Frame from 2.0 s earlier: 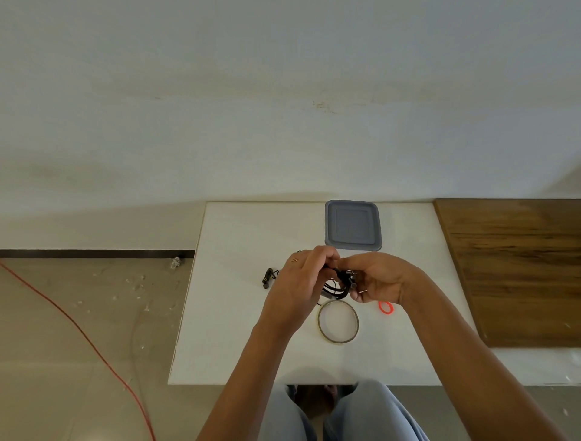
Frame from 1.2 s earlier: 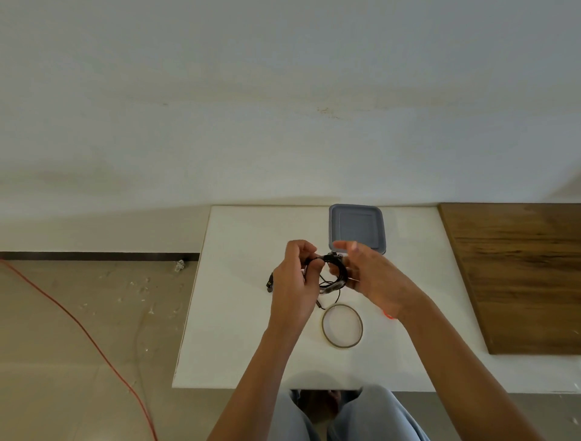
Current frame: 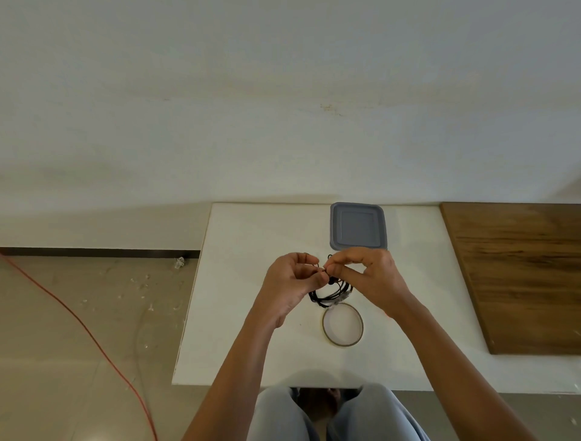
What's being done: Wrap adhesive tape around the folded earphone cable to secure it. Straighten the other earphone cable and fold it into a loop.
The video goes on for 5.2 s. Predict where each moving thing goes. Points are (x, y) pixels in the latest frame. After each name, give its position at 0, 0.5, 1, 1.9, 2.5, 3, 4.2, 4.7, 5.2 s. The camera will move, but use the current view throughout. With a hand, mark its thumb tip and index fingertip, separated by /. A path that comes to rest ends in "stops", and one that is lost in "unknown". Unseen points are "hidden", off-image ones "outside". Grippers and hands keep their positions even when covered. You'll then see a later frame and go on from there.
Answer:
coiled black earphone bundle: (330, 288) (327, 277) (327, 281) (312, 291) (259, 323) (261, 322) (244, 308) stops
black earphones with inline remote: (313, 275) (313, 275) (313, 275) (313, 275) (313, 275) (313, 275) (293, 264) (376, 365) hidden
roll of adhesive tape: (342, 325) (342, 325) (342, 325) (342, 325) (342, 325) (339, 323) (326, 340) stops
left hand: (327, 276)/(318, 264) (320, 270)/(318, 256) (321, 267)/(321, 257) (301, 280)/(305, 283) (247, 319)/(252, 309) (276, 332)/(268, 311) (296, 274)/(289, 246) (309, 233)/(315, 242) (305, 240)/(300, 256)
right hand: (329, 267)/(326, 266) (321, 267)/(319, 268) (323, 265)/(326, 271) (318, 282)/(319, 276) (275, 328)/(273, 313) (322, 329)/(334, 299) (325, 256)/(320, 256) (338, 239)/(351, 237) (406, 207)/(401, 217)

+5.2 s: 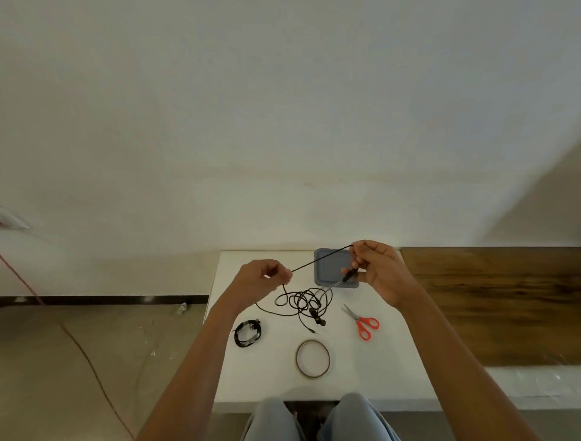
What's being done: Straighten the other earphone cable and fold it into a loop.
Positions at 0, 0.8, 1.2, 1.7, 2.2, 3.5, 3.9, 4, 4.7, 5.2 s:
black earphones with inline remote: (306, 298) (319, 283) (304, 308) (312, 306) (307, 302) (323, 290) (325, 295) (326, 323) (330, 288) (332, 308)
left hand: (292, 269)/(290, 280) (250, 226)/(260, 250) (283, 292)/(260, 302) (274, 266)/(281, 277) (299, 227)/(318, 242) (246, 255)/(251, 251) (238, 252)/(243, 243) (249, 247)/(254, 239) (252, 243)/(256, 231) (239, 254)/(243, 239)
right hand: (352, 247)/(348, 253) (380, 241)/(377, 247) (380, 251)/(392, 240) (382, 256)/(381, 259) (312, 284)/(304, 269) (368, 312)/(362, 316) (405, 317)/(396, 320) (394, 325)/(381, 319) (348, 280)/(344, 286) (389, 322)/(391, 326)

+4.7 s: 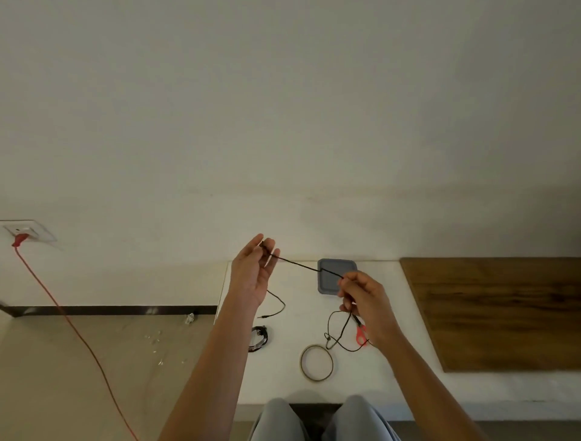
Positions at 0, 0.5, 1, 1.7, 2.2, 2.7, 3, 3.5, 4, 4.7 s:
black earphones with inline remote: (331, 291) (334, 311) (309, 319) (326, 333) (333, 342) (336, 341) (360, 337) (344, 347) (356, 338) (337, 301)
left hand: (261, 250)/(265, 239) (249, 261)/(253, 247) (284, 261)/(295, 248) (295, 255)/(300, 244) (295, 256)/(291, 255) (291, 250)/(279, 243) (249, 250)/(245, 245) (315, 260)/(327, 255) (277, 245)/(274, 232) (245, 244)/(239, 238)
right hand: (348, 284)/(344, 288) (388, 325)/(389, 329) (310, 279)/(306, 284) (322, 294)/(317, 302) (327, 296)/(317, 297) (327, 295)/(320, 306) (357, 281)/(349, 293) (322, 268)/(313, 280) (334, 289)/(325, 303) (341, 283)/(332, 302)

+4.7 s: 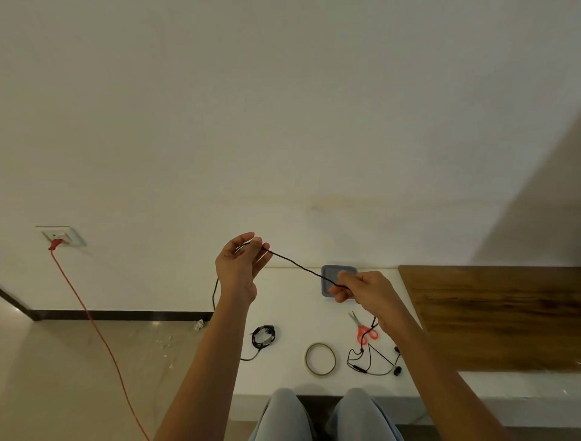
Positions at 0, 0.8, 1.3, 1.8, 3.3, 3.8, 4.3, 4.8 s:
black earphones with inline remote: (336, 287) (338, 320) (336, 293) (338, 294) (335, 294) (343, 306) (333, 300) (333, 296)
left hand: (260, 240)/(254, 236) (320, 262)/(327, 251) (256, 241)/(257, 232) (271, 259)/(265, 252) (286, 250)/(286, 238) (323, 264)/(332, 260) (296, 244)/(301, 240) (323, 258)/(322, 249)
right hand: (339, 272)/(331, 289) (321, 269)/(318, 281) (339, 290)/(333, 305) (327, 283)/(317, 289) (332, 290)/(329, 295) (325, 266)/(319, 277) (325, 283)/(317, 286) (325, 265)/(321, 269)

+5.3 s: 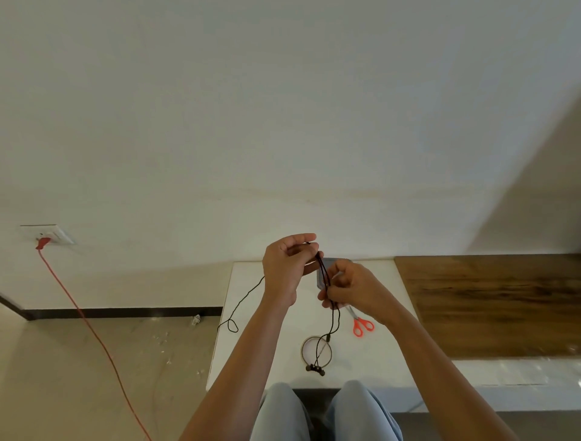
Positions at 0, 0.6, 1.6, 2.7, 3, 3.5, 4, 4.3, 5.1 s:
black earphones with inline remote: (327, 291) (310, 269) (309, 265) (331, 297) (344, 305) (351, 311) (336, 325) (313, 327) (322, 331)
left hand: (314, 247)/(314, 238) (292, 210)/(291, 200) (297, 216)/(297, 206) (281, 235)/(286, 227) (292, 242)/(295, 234) (272, 241)/(272, 235) (291, 255)/(290, 245) (287, 254)/(287, 244) (300, 271)/(302, 262)
right hand: (328, 292)/(326, 286) (334, 342)/(328, 343) (345, 361)/(345, 362) (341, 295)/(336, 293) (350, 301)/(349, 285) (353, 268)/(344, 269) (340, 291)/(337, 273) (325, 268)/(315, 268) (306, 282)/(299, 266)

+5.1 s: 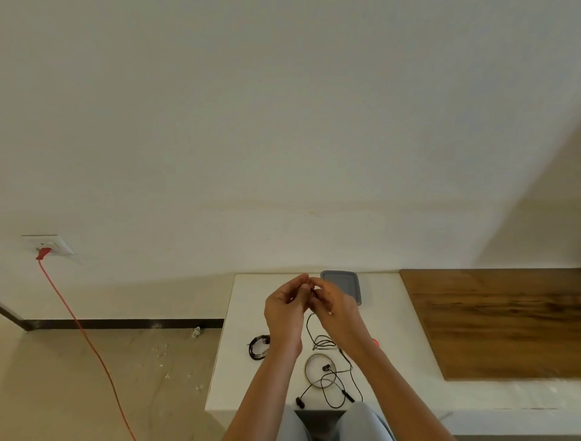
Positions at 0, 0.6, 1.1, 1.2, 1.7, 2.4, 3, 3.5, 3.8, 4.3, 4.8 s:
black earphones with inline remote: (328, 352) (324, 347) (322, 351) (322, 353) (322, 353) (326, 351) (323, 350) (328, 346) (324, 344) (320, 343) (319, 332)
left hand: (305, 288)/(307, 278) (288, 304)/(290, 303) (297, 286)/(302, 286) (297, 281)/(301, 280) (305, 307)/(318, 294) (312, 290)/(322, 288) (316, 299)/(332, 312) (296, 277)/(311, 277) (302, 294)/(319, 291) (313, 299)/(328, 304) (293, 273)/(308, 271)
right hand: (311, 300)/(304, 283) (348, 286)/(339, 286) (328, 302)/(320, 305) (315, 317)/(307, 321) (319, 307)/(312, 311) (327, 310)/(328, 325) (318, 282)/(317, 283) (315, 317)/(311, 327) (317, 299)/(319, 313) (314, 279)/(311, 283) (309, 320)/(302, 332)

